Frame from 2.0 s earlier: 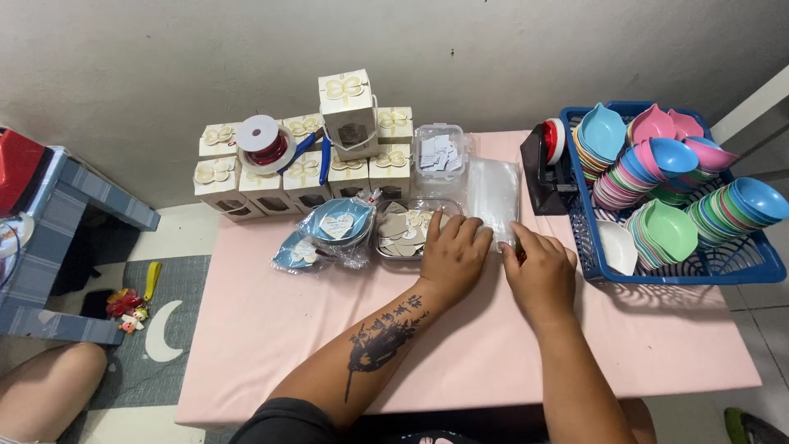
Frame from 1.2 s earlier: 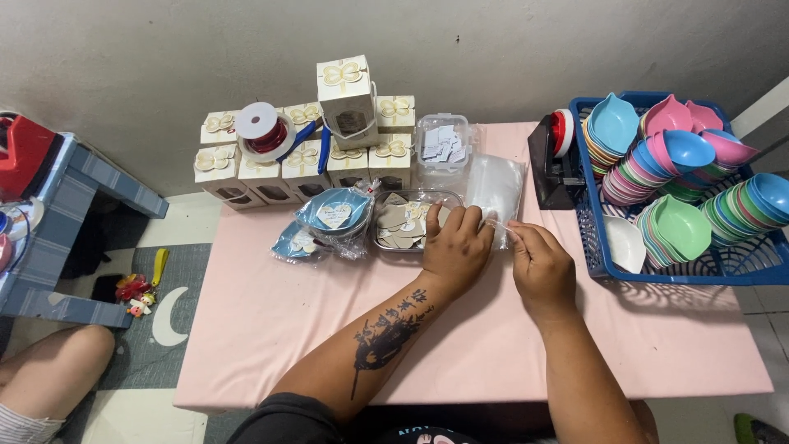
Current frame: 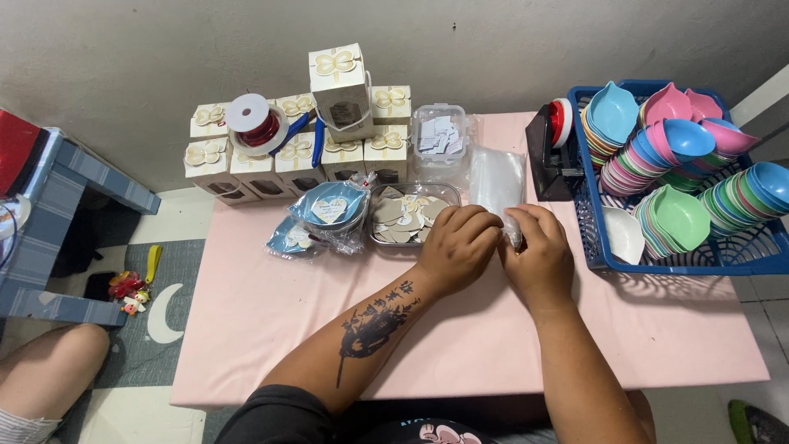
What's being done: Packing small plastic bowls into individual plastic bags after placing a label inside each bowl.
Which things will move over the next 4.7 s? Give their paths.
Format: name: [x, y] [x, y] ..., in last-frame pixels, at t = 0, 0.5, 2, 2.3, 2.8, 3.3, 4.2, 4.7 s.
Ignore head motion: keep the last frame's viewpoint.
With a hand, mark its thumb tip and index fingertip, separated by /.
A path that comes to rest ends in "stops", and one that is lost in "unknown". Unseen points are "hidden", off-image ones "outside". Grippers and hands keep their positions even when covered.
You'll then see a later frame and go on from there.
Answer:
clear plastic bag: [498, 197] [498, 219] [481, 307] [483, 313] [473, 307] [470, 304] [446, 260] [441, 255]
white leaf-shaped bowl: [623, 236] [623, 236] [623, 236] [623, 236] [623, 236] [616, 233] [554, 255] [499, 295]
left hand: [501, 231]/[494, 236] [478, 240]/[482, 246] [432, 249]/[485, 260] [474, 291]/[478, 286] [471, 292]/[470, 284] [469, 289]/[468, 282] [453, 257]/[466, 258] [445, 248]/[457, 250]
right hand: [500, 234]/[507, 213] [512, 232]/[518, 210] [506, 239]/[521, 221] [514, 235]/[519, 227] [626, 212]/[625, 195] [620, 207]/[614, 201] [597, 252]/[598, 246] [546, 296]/[544, 306]

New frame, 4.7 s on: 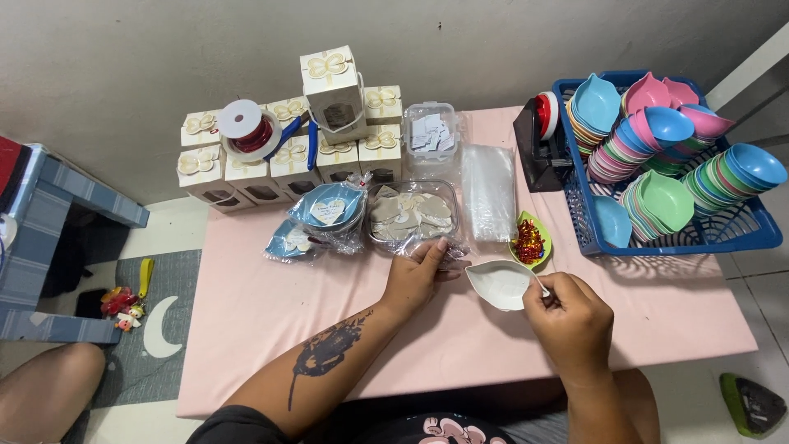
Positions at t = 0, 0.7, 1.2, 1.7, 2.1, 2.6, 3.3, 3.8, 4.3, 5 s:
clear plastic bag: [439, 250] [467, 271] [474, 279] [482, 274] [477, 278] [449, 309] [460, 306] [465, 259] [472, 268] [493, 279]
white leaf-shaped bowl: [501, 285] [471, 257] [477, 267] [477, 269] [468, 275] [432, 296] [452, 297] [455, 257] [462, 266] [487, 283]
heart-shaped paper label: hidden hidden hidden hidden hidden hidden hidden [552, 255] [507, 271] [492, 281]
left hand: [443, 244]/[455, 245] [473, 272]/[467, 267] [494, 305]/[483, 270] [464, 270]/[474, 239] [462, 274]/[476, 248] [438, 283]/[473, 279] [452, 283]/[471, 274] [439, 252]/[449, 232] [447, 259]/[460, 238] [470, 285]/[462, 227]
right hand: [545, 284]/[543, 294] [499, 274]/[498, 268] [510, 265]/[506, 261] [519, 278]/[513, 268] [508, 278]/[507, 264] [465, 214]/[463, 210] [454, 193]/[455, 193] [567, 265]/[575, 259] [523, 273]/[528, 268] [535, 275]/[527, 269]

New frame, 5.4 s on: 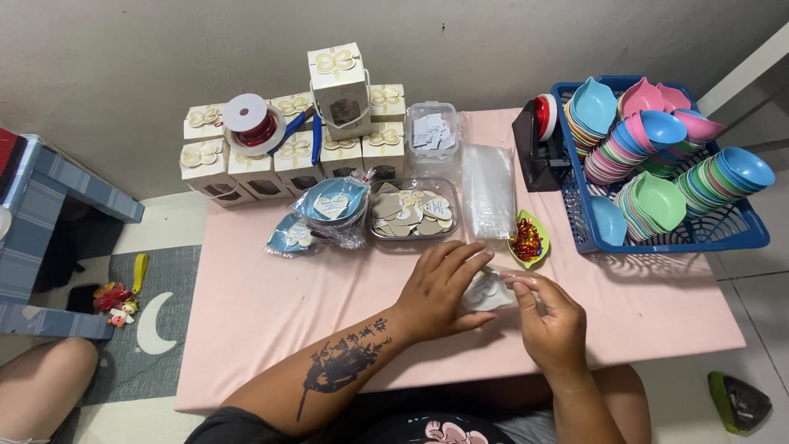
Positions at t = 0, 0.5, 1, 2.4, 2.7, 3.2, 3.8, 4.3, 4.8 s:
clear plastic bag: [493, 290] [485, 295] [483, 289] [472, 298] stops
white leaf-shaped bowl: [488, 291] [473, 298] [464, 290] [467, 299] [462, 295] [466, 295] stops
left hand: [495, 318]/[487, 255] [479, 315]/[474, 275] [481, 306]/[468, 271] [463, 303]/[467, 284] [460, 303]/[462, 279] [464, 305]/[466, 280] [469, 307]/[469, 276] [467, 310]/[469, 276] [473, 306]/[476, 271]
right hand: [517, 285]/[508, 276] [509, 285]/[493, 282] [509, 311]/[504, 278] [485, 294]/[481, 292] [470, 305]/[476, 281] [479, 295]/[477, 293] [488, 293]/[480, 293] [484, 294]/[481, 289] [492, 283]/[487, 283]

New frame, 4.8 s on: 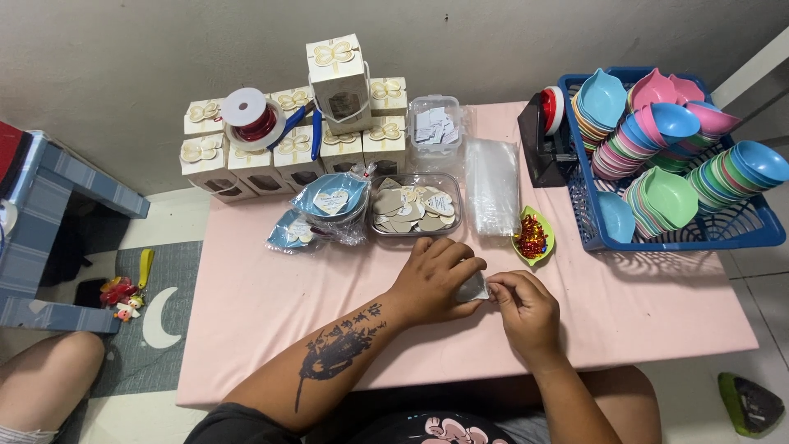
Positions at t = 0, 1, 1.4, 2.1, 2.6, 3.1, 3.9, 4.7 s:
clear plastic bag: [476, 289] [475, 290] [478, 287] [478, 288] [487, 291] [484, 286] [477, 290] [487, 275]
white leaf-shaped bowl: [471, 289] [470, 290] [474, 287] [474, 285] [482, 290] [479, 286] [474, 290] [485, 273]
left hand: [476, 302]/[479, 267] [480, 302]/[480, 269] [489, 293]/[482, 266] [480, 288]/[467, 273] [480, 284]/[486, 276] [482, 290]/[486, 273] [484, 296]/[493, 275] [485, 283]/[485, 281]
right hand: [495, 279]/[490, 280] [495, 291]/[490, 279] [499, 287]/[495, 280] [498, 301]/[494, 292] [500, 298]/[502, 286] [504, 288]/[502, 280] [496, 295]/[497, 286] [504, 288]/[502, 280]

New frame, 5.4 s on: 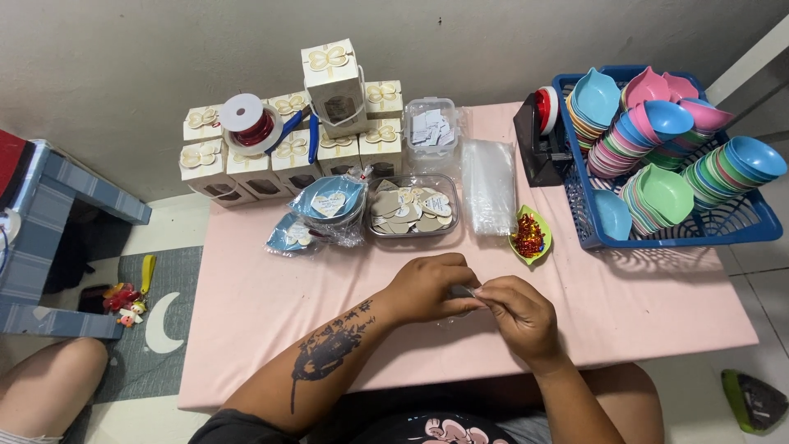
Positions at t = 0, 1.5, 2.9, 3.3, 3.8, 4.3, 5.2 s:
clear plastic bag: [459, 302] [457, 324] [447, 321] [447, 322] [446, 323] [447, 316] [451, 313]
white leaf-shaped bowl: [460, 295] [456, 322] [446, 319] [446, 319] [444, 319] [446, 311] [450, 310]
metallic twist tie: hidden hidden hidden hidden [534, 227] [538, 235] [478, 282]
left hand: [481, 307]/[474, 290] [482, 305]/[482, 309] [476, 302]/[477, 307] [476, 302]/[477, 307] [476, 302]/[476, 307] [475, 294]/[481, 298] [477, 291]/[480, 299]
right hand: [482, 300]/[477, 294] [495, 292]/[491, 287] [533, 225]/[532, 221] [538, 229]/[535, 223] [540, 235]/[539, 225] [547, 229]/[545, 232] [482, 276]/[478, 277]

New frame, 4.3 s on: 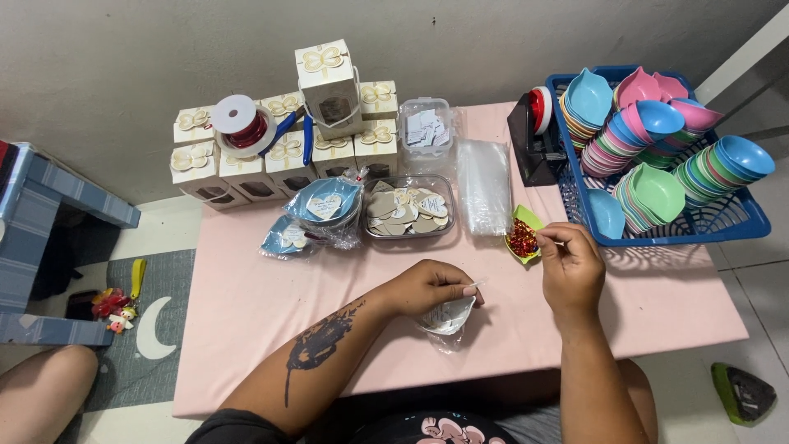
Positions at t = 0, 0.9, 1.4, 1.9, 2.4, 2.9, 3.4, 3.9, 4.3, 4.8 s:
clear plastic bag: [446, 318] [450, 314] [452, 309] [454, 302] [453, 304] [451, 307] [450, 308] [451, 306] [451, 305] [435, 313]
metallic twist tie: [535, 236] [476, 283] [474, 277] [475, 278] [474, 280] [475, 281] [475, 283] [475, 282] [474, 282] [466, 287]
left hand: [474, 296]/[480, 300] [475, 293]/[478, 300] [476, 284]/[476, 268] [472, 283]/[469, 275] [470, 286]/[468, 280] [472, 279]/[472, 275] [474, 284]/[473, 278] [474, 284]/[472, 279] [472, 284]/[470, 277] [462, 286]/[459, 282]
right hand: [544, 230]/[543, 233] [480, 277]/[476, 278] [478, 272]/[473, 277] [480, 286]/[484, 261] [480, 277]/[480, 272] [481, 277]/[484, 274] [479, 279]/[482, 275] [479, 278]/[482, 275] [481, 280]/[482, 274] [471, 288]/[465, 278]

